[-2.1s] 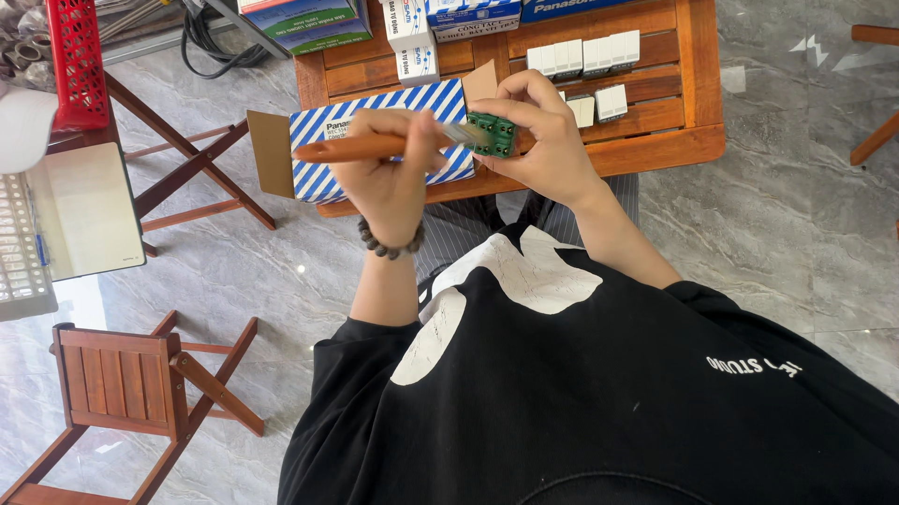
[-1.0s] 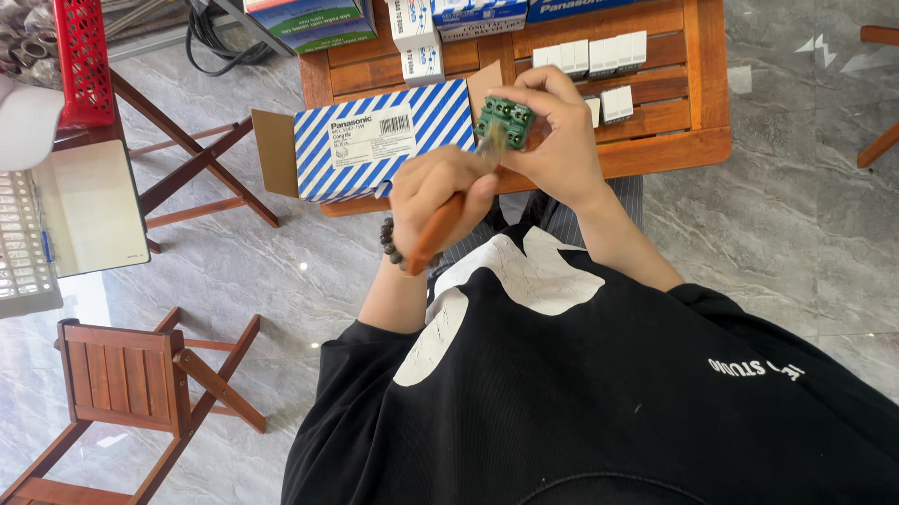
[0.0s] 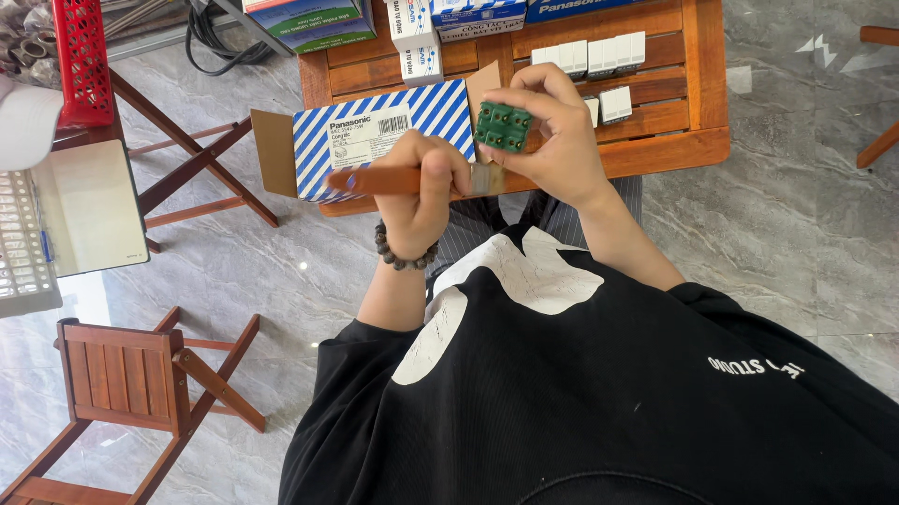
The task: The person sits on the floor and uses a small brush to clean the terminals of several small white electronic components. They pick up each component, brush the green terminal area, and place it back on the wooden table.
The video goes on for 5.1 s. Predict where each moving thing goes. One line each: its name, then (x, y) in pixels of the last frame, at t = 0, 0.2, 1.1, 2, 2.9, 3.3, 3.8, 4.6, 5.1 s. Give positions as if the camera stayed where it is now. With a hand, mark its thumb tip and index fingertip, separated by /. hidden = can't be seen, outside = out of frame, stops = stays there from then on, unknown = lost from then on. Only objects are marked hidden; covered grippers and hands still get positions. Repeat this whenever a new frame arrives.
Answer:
wooden-handled paintbrush: (416, 180) (451, 183) (426, 173) (519, 158) (542, 131) (545, 120) (583, 133) stops
white and green switch module: (503, 126) (496, 136) (516, 127) (546, 100) (624, 44) (624, 55) (625, 88) (575, 149) (558, 107)
left hand: (437, 154)/(454, 173) (473, 162)/(469, 174) (445, 149)/(455, 159) (535, 170)/(520, 168) (517, 161)/(535, 154) (514, 160)/(536, 144) (567, 165)/(575, 146) (580, 192)/(584, 110) (562, 142)/(553, 67)
right hand: (478, 144)/(486, 95) (478, 144)/(475, 108) (486, 148)/(494, 97) (565, 76)/(533, 90) (626, 62)/(617, 36) (653, 51)/(604, 57) (665, 47)/(587, 100) (616, 91)/(538, 174) (573, 137)/(568, 43)

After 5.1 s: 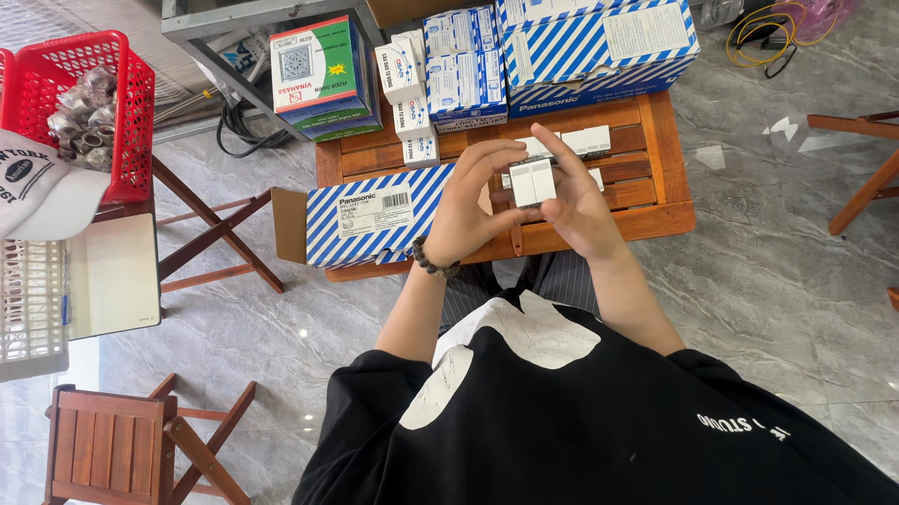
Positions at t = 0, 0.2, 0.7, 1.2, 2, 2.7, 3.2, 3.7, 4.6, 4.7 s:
white and green switch module: (532, 181) (530, 176) (533, 178) (542, 182) (525, 191) (544, 190) (522, 195) (536, 189) (508, 191) (497, 193)
left hand: (538, 209)/(525, 150) (534, 204)/(520, 145) (535, 204)/(519, 145) (542, 199)/(535, 145) (511, 173)/(516, 160) (549, 200)/(537, 160) (505, 175)/(512, 173) (537, 208)/(528, 162) (519, 213)/(497, 158) (505, 204)/(487, 160)
right hand: (546, 205)/(539, 131) (530, 195)/(530, 133) (539, 188)/(530, 143) (557, 171)/(541, 155) (520, 202)/(519, 162) (555, 165)/(539, 170) (510, 210)/(507, 169) (540, 175)/(525, 165) (499, 201)/(497, 163) (488, 205)/(489, 166)

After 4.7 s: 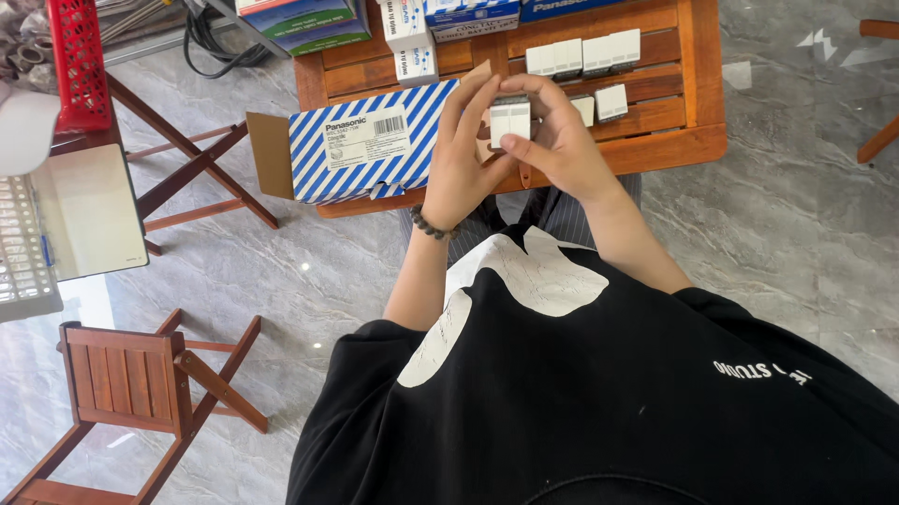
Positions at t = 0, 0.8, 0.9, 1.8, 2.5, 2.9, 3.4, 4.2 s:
white and green switch module: (510, 122) (406, 142) (403, 144) (302, 140) (323, 139) (320, 138) (318, 135) hidden
left hand: (518, 136)/(498, 81) (431, 157)/(397, 116) (428, 160)/(394, 119) (314, 158)/(297, 121) (328, 155)/(319, 129) (329, 153)/(318, 125) (332, 156)/(316, 120) (464, 183)/(462, 167)
right hand: (499, 138)/(501, 89) (467, 182)/(438, 136) (466, 177)/(438, 137) (438, 54)/(431, 24) (439, 55)/(432, 25) (434, 40)/(428, 13) (446, 7)/(461, 38) (583, 64)/(589, 39)

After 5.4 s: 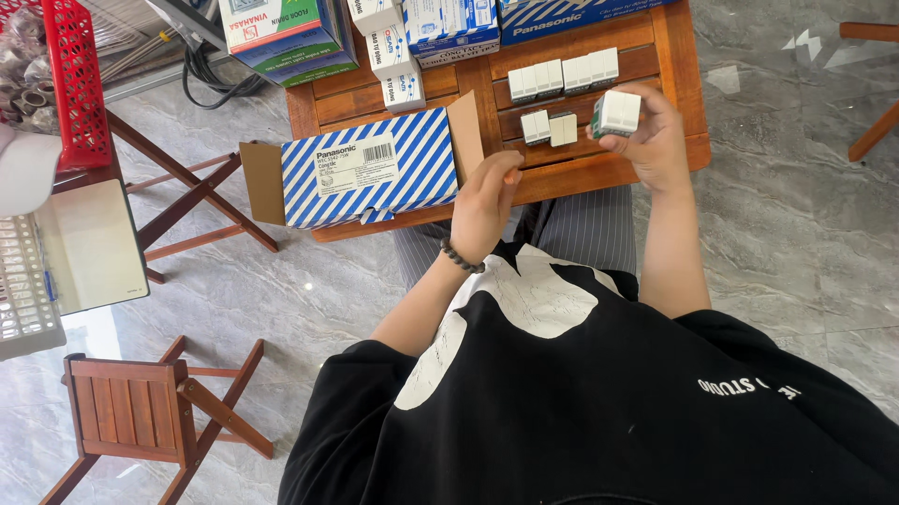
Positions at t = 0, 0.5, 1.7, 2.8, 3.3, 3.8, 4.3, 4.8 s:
wooden-handled paintbrush: (501, 180) (494, 170) (498, 190) (457, 181) (462, 179) (505, 201) (513, 216) (501, 188)
white and green switch module: (617, 115) (588, 111) (557, 132) (566, 147) (576, 138) stops
left hand: (516, 175)/(521, 161) (514, 171)/(519, 158) (523, 195)/(520, 174) (459, 179)/(479, 169) (458, 172)/(483, 180) (514, 211)/(519, 200) (524, 219)/(535, 206) (514, 180)/(517, 172)
right hand: (598, 142)/(615, 95) (563, 140)/(584, 87) (537, 156)/(554, 104) (556, 185)/(569, 121) (571, 173)/(579, 113) (612, 132)/(562, 112) (612, 133)/(557, 118) (618, 128)/(550, 121)

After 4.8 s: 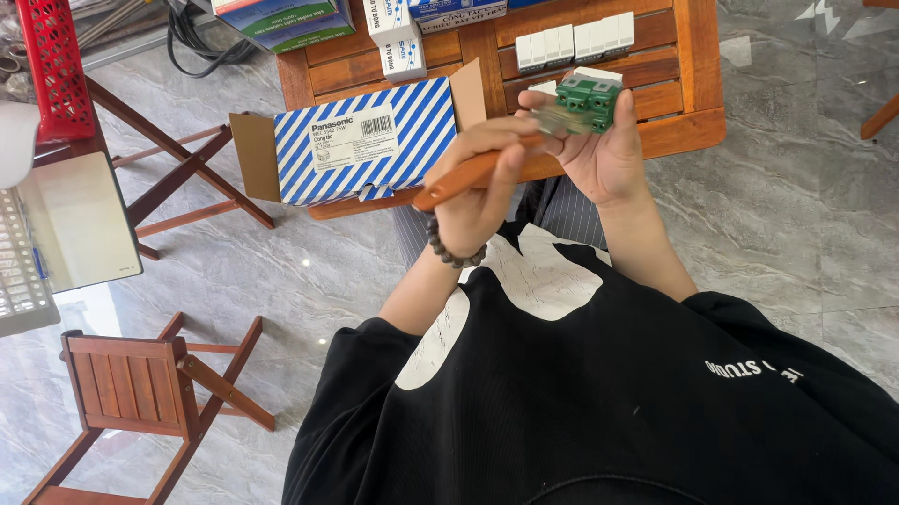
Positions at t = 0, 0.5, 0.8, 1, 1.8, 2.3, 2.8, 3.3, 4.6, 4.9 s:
wooden-handled paintbrush: (503, 159) (496, 169) (514, 190) (475, 168) (527, 198) (474, 175) (455, 156) (484, 175) (503, 178) (480, 166)
white and green switch module: (589, 100) (592, 106) (575, 110) (580, 110) (572, 104) (576, 108) (567, 106) (584, 120) (588, 128) (566, 131)
left hand: (517, 150)/(521, 140) (509, 167)/(517, 165) (524, 186)/(530, 186) (490, 157)/(498, 161) (545, 197)/(545, 200) (491, 170)/(501, 172) (466, 145)/(477, 147) (508, 166)/(508, 173) (516, 178)/(516, 191) (501, 161)/(503, 157)
right hand: (629, 94)/(556, 86) (634, 94)/(555, 86) (615, 104)/(546, 92) (618, 103)/(555, 88) (611, 97)/(564, 91) (618, 91)/(562, 87) (604, 91)/(556, 67) (620, 93)/(550, 96) (615, 108)/(569, 108) (554, 154)/(556, 91)

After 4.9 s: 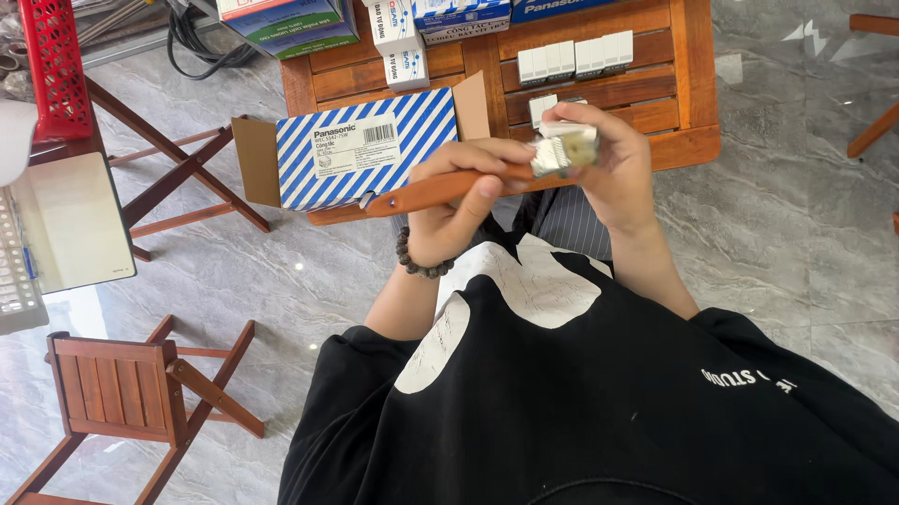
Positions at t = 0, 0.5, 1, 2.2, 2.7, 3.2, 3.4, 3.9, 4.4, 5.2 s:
wooden-handled paintbrush: (485, 178) (451, 172) (464, 156) (413, 125) (484, 163) (507, 183) (488, 196) (519, 210) (492, 199) (497, 223)
white and green switch module: (567, 146) (559, 122) (547, 128) (543, 168) (590, 120) (593, 119) (590, 122) (587, 123) (580, 130) (593, 126)
left hand: (506, 174)/(507, 170) (471, 151)/(482, 157) (486, 136)/(496, 145) (426, 97)/(438, 109) (487, 152)/(496, 154) (516, 189)/(527, 171) (485, 191)/(509, 186) (533, 204)/(543, 215) (497, 191)/(512, 202) (517, 206)/(519, 225)
right hand: (556, 168)/(558, 107) (542, 147)/(581, 89) (538, 141)/(556, 111) (541, 174)/(558, 166) (601, 142)/(577, 110) (617, 138)/(576, 119) (614, 136)/(576, 125) (608, 136)/(565, 121) (604, 147)/(567, 129) (603, 142)/(580, 126)

